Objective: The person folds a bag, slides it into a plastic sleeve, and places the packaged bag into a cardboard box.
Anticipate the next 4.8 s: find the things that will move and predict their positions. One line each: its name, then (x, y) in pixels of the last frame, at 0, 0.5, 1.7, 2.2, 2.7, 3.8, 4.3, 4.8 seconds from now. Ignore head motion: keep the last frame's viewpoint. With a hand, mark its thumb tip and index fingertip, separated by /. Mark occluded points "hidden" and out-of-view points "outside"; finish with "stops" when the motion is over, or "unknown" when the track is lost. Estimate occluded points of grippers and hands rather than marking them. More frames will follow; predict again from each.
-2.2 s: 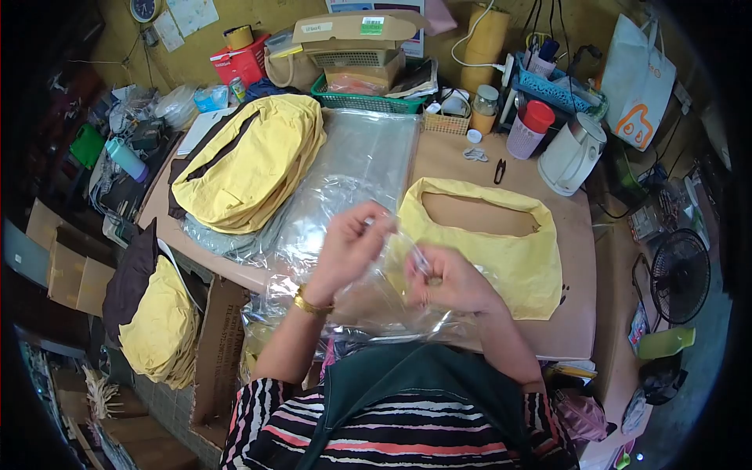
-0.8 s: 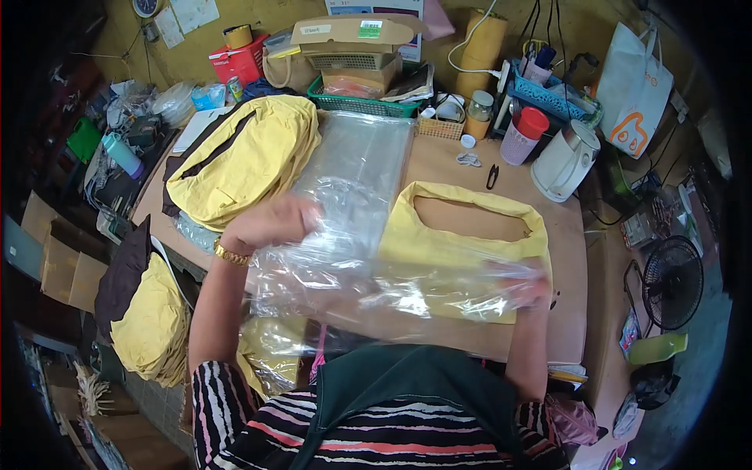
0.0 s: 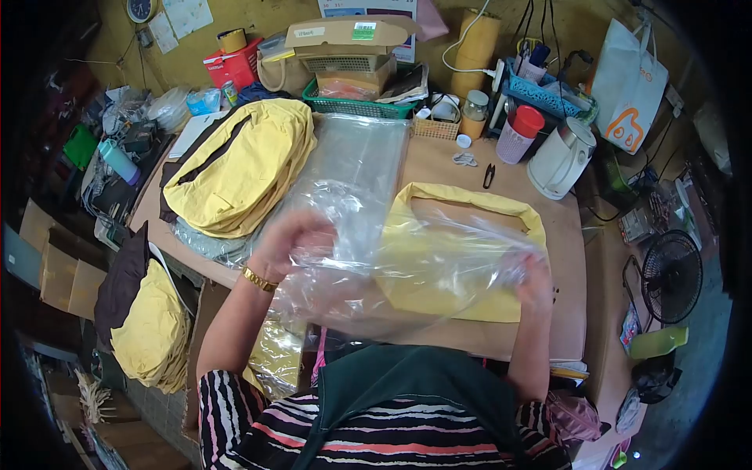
yellow fabric shoulder bag: (463, 263) (463, 263) (463, 263) (463, 263) (494, 272) (490, 264) (509, 284) (466, 269)
clear plastic sleeve: (405, 270) (429, 281) (393, 272) (428, 287) (364, 148) (459, 197) (499, 201) (350, 214)
left hand: (305, 194)/(321, 202) (353, 263)/(358, 268) (294, 206)/(306, 211) (287, 276)/(308, 278) (412, 254)/(416, 246) (474, 282)/(461, 249) (459, 291)/(458, 264) (276, 239)/(297, 242)
right hand: (498, 279)/(492, 290) (543, 239)/(523, 244) (486, 319)/(469, 317) (540, 296)/(521, 274) (429, 267)/(437, 238) (539, 311)/(534, 292) (496, 248)/(490, 238) (453, 250)/(447, 238)

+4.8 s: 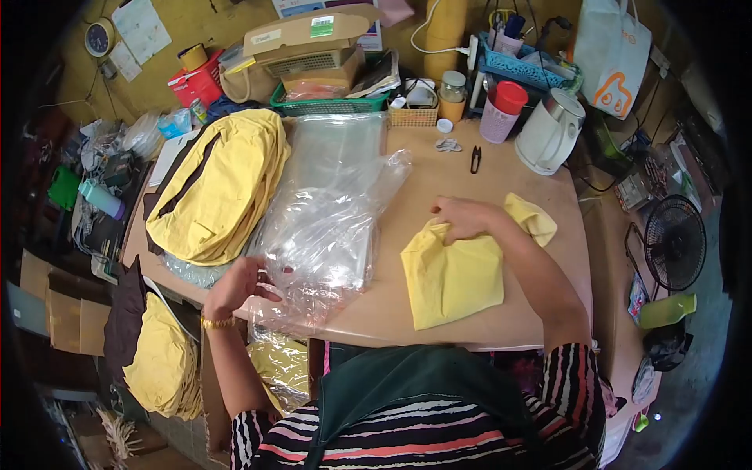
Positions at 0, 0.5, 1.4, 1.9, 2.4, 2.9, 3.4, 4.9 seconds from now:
yellow fabric shoulder bag: (461, 268) (505, 217) (433, 144) (426, 240) (419, 250) (456, 248) (528, 250) (476, 255)
clear plastic sleeve: (333, 226) (371, 227) (382, 187) (435, 251) (424, 270) (454, 275) (530, 283) (496, 282)
left hand: (260, 263)/(282, 263) (305, 232)/(315, 212) (422, 290)/(476, 274) (434, 350)/(483, 315) (474, 167)/(447, 149) (570, 276)/(566, 275) (488, 289)/(478, 233) (423, 287)/(425, 287)
right hand: (446, 246)/(438, 234) (534, 217)/(536, 205) (453, 166)/(457, 148) (447, 211)/(448, 185) (381, 271)/(382, 225) (403, 255)/(408, 215) (466, 253)/(480, 219) (473, 231)/(485, 203)

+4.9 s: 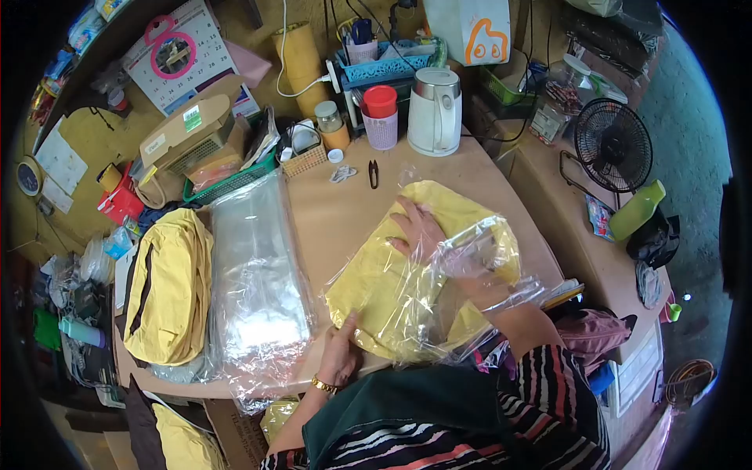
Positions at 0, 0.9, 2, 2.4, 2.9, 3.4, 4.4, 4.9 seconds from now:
yellow fabric shoulder bag: (397, 264) (379, 258) (246, 280) (269, 304) (278, 316) (264, 311) (303, 306) (297, 309)
clear plastic sleeve: (429, 280) (410, 272) (317, 260) (313, 285) (337, 287) (330, 274) (346, 286) (354, 289)
left hand: (358, 315)/(364, 313) (356, 314)/(353, 301) (237, 346)/(243, 345) (250, 355)/(257, 351) (277, 376)/(288, 376) (254, 379)/(268, 379) (256, 239)/(246, 253) (277, 255)/(249, 233)
right hand: (386, 244)/(391, 212) (381, 212)/(401, 182) (461, 236)/(451, 241) (366, 248)/(362, 240) (449, 263)/(428, 247) (470, 231)/(475, 236) (422, 235)/(426, 227) (455, 228)/(458, 214)

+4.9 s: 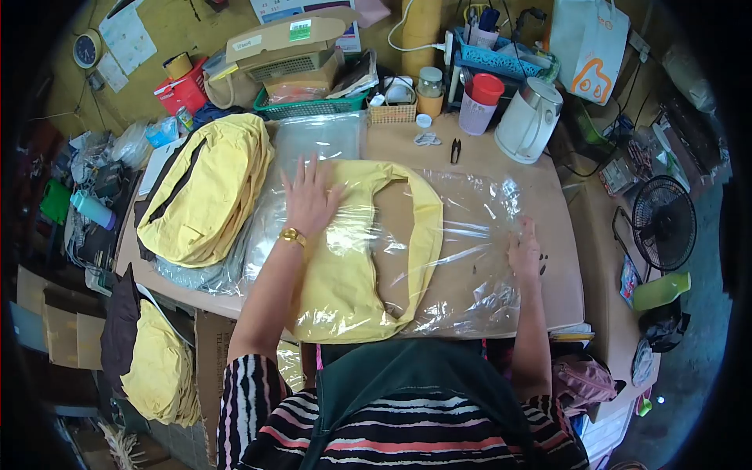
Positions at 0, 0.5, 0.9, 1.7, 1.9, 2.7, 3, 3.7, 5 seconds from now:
yellow fabric shoulder bag: (342, 250) (349, 262) (348, 261) (329, 274) (331, 270) (349, 270) (341, 248) stops
clear plastic sleeve: (405, 250) (417, 260) (405, 240) (386, 223) (387, 221) (401, 253) (382, 258) (371, 253) (372, 252)
left hand: (341, 190)/(322, 159) (443, 216)/(448, 200) (262, 172)/(245, 150) (220, 127)/(221, 122) (228, 89)/(230, 111) (280, 111)/(286, 95) (459, 213)/(465, 150) (416, 237)/(431, 228) (452, 257)/(444, 244)
right hand: (515, 232)/(522, 220) (498, 210)/(495, 216) (541, 209)/(540, 200) (577, 192)/(574, 185) (575, 176)/(572, 180) (560, 177)/(558, 176) (441, 202)/(441, 194) (445, 201)/(449, 193) (424, 245)/(420, 240)

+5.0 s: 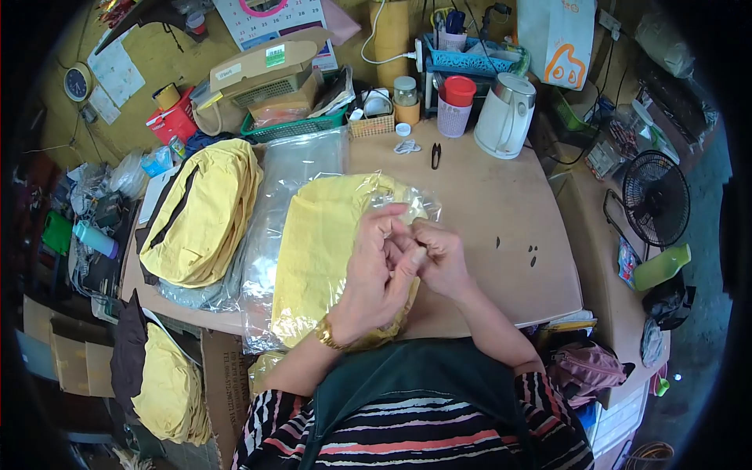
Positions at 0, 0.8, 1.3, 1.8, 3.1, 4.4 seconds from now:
left hand: (423, 253)/(415, 242) (401, 242)/(399, 240) (412, 252)/(407, 248) (413, 250)/(401, 251) (418, 257)/(415, 247) (420, 263)/(417, 255)
right hand: (399, 246)/(395, 241) (422, 255)/(420, 247) (422, 249)/(422, 250) (410, 266)/(406, 241) (419, 263)/(426, 254) (439, 252)/(433, 252)

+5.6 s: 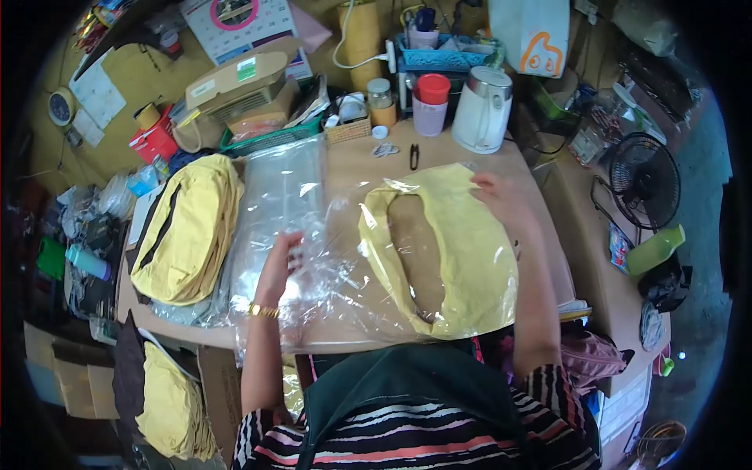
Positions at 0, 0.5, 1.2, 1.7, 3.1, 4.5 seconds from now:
yellow fabric shoulder bag: (470, 251) (456, 246) (451, 243) (453, 244) (432, 243) (291, 397)
clear plastic sleeve: (399, 258) (390, 257) (390, 261) (395, 262) (379, 262) (288, 412)
left hand: (291, 233)/(303, 236) (293, 231)/(290, 226) (304, 276)/(304, 286) (314, 286)/(314, 277) (308, 252)/(283, 225) (314, 431)/(312, 443)
right hand: (473, 193)/(476, 178) (430, 198)/(438, 181) (432, 196)/(440, 180) (433, 195)/(440, 179) (432, 209)/(428, 185) (252, 423)/(246, 418)

